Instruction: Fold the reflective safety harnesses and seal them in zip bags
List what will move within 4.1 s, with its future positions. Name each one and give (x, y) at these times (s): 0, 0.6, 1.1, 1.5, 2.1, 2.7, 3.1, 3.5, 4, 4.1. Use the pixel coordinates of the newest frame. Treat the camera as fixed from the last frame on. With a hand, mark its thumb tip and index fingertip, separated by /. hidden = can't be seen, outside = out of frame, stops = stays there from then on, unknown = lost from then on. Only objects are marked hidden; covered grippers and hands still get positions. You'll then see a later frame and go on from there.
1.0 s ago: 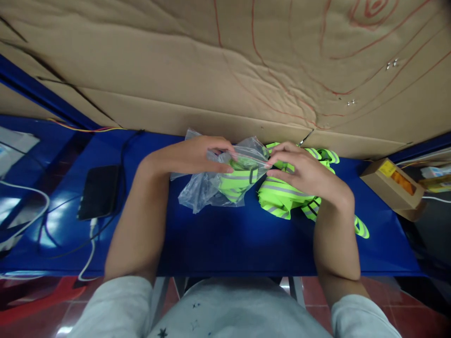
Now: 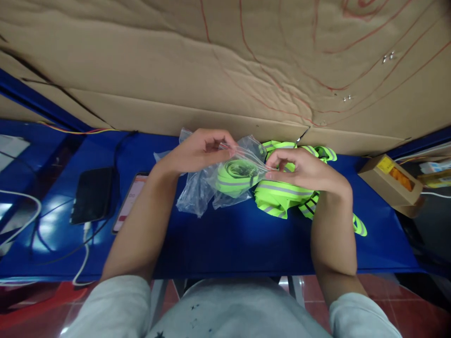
clear zip bag with folded harness: (237, 174) (235, 181) (236, 184) (236, 184) (239, 181) (238, 182) (238, 183) (242, 180) stops
left hand: (239, 155)/(238, 155) (245, 163)/(240, 163) (249, 167)/(246, 167) (248, 167)/(247, 168) (231, 157)/(237, 160) (244, 157)/(243, 160) (248, 158)/(248, 159) (230, 149)/(234, 152) (242, 151)/(241, 153) (240, 149)/(240, 150)
right hand: (264, 177)/(268, 174) (263, 169)/(264, 169) (259, 171)/(259, 170) (257, 170)/(255, 171) (261, 166)/(262, 168) (255, 163)/(256, 165) (252, 159)/(252, 162) (256, 165)/(256, 164) (263, 167)/(264, 164) (267, 167)/(268, 167)

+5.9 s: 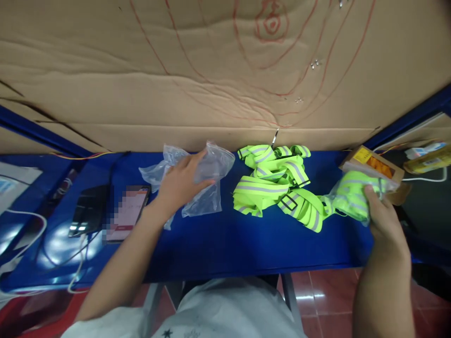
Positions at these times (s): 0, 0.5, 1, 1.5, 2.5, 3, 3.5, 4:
clear zip bag with folded harness: (357, 195) (330, 188) stops
empty clear zip bag: (213, 164) (237, 221) (214, 238) (191, 242) (194, 183) stops
neon reflective harness with black buckle: (258, 194) (258, 194) (258, 194) (258, 194) (239, 228) (243, 235) (228, 242) (223, 251)
left hand: (213, 180)/(206, 152) (229, 245)/(223, 212) (187, 239)/(179, 241) (158, 239)/(149, 235) (204, 233)/(204, 221) (205, 240)/(230, 230) (225, 244)/(224, 218) (203, 275)/(219, 254)
right hand: (364, 185)/(355, 182) (258, 242)/(260, 212) (246, 235)/(253, 250) (248, 247)/(242, 245) (247, 231)/(240, 221) (232, 263)/(229, 267) outside (241, 216)/(240, 204)

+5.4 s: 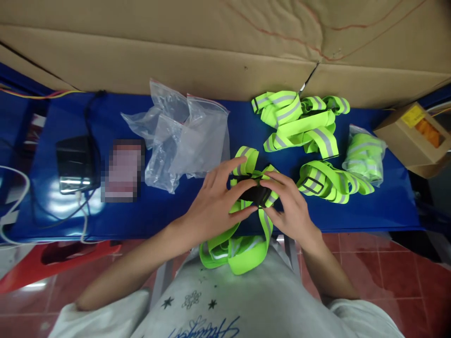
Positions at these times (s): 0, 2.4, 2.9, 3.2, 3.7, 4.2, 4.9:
neon reflective harness with black buckle: (247, 214) hidden hidden hidden (244, 191) (241, 191) (245, 166)

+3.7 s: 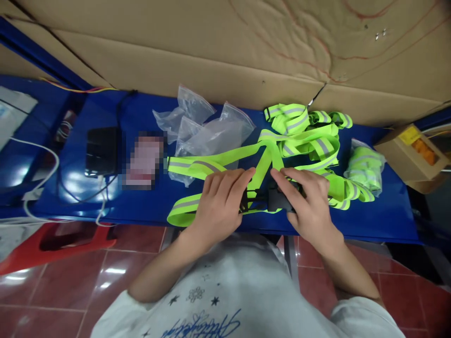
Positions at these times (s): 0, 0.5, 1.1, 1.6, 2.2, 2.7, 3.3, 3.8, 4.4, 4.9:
neon reflective harness with black buckle: (257, 183) (255, 182) (270, 152) (256, 116) (253, 128) (257, 131) (259, 137) (263, 127) (259, 134) (251, 144)
right hand: (292, 194)/(270, 171) (289, 196)/(268, 172) (319, 138)/(330, 8) (331, 66)/(278, 44) (292, 40)/(267, 77) (274, 61)/(265, 85) (279, 69)/(267, 98) (297, 56)/(296, 97) (288, 60)/(278, 61) (269, 82)/(265, 92)

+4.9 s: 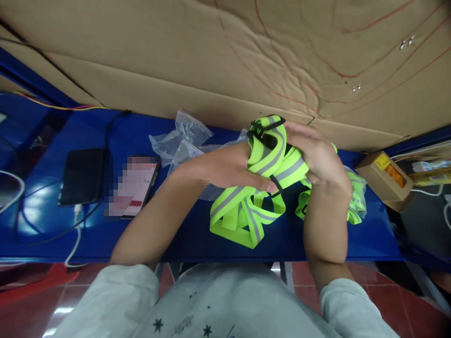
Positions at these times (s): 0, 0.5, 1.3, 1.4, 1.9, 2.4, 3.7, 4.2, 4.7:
neon reflective harness with black buckle: (257, 180) (251, 188) (243, 213) (242, 215) (251, 208) (243, 212) (250, 200) (261, 198) (263, 200)
left hand: (280, 189)/(280, 178) (272, 182)/(270, 172) (256, 225)/(260, 219) (256, 227)/(260, 221) (258, 229)/(267, 227) (255, 219)/(246, 228) (259, 216)/(255, 211) (259, 208)/(262, 211) (258, 219)/(266, 211)
right hand: (275, 128)/(269, 132) (246, 162)/(250, 139) (252, 182)/(257, 186) (248, 189)/(247, 185) (265, 185)/(264, 178) (251, 182)/(246, 178) (256, 182)/(261, 170) (266, 179)/(271, 168) (265, 177)/(271, 166)

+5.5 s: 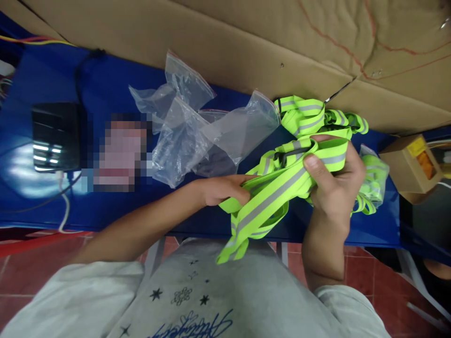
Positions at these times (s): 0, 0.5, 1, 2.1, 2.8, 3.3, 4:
neon reflective harness with black buckle: (278, 188) (301, 185) (298, 179) (269, 195) (259, 191) (277, 180) (260, 175)
left hand: (253, 215)/(274, 193) (261, 203)/(273, 194) (266, 186)/(274, 134) (266, 205)/(260, 203) (266, 192)/(264, 189) (281, 216)/(283, 201) (271, 198)/(270, 181)
right hand: (304, 155)/(312, 142) (345, 149)/(341, 137) (320, 157)/(331, 140) (275, 153)/(270, 152) (257, 178)/(259, 149) (283, 163)/(287, 145) (264, 184)/(260, 148)

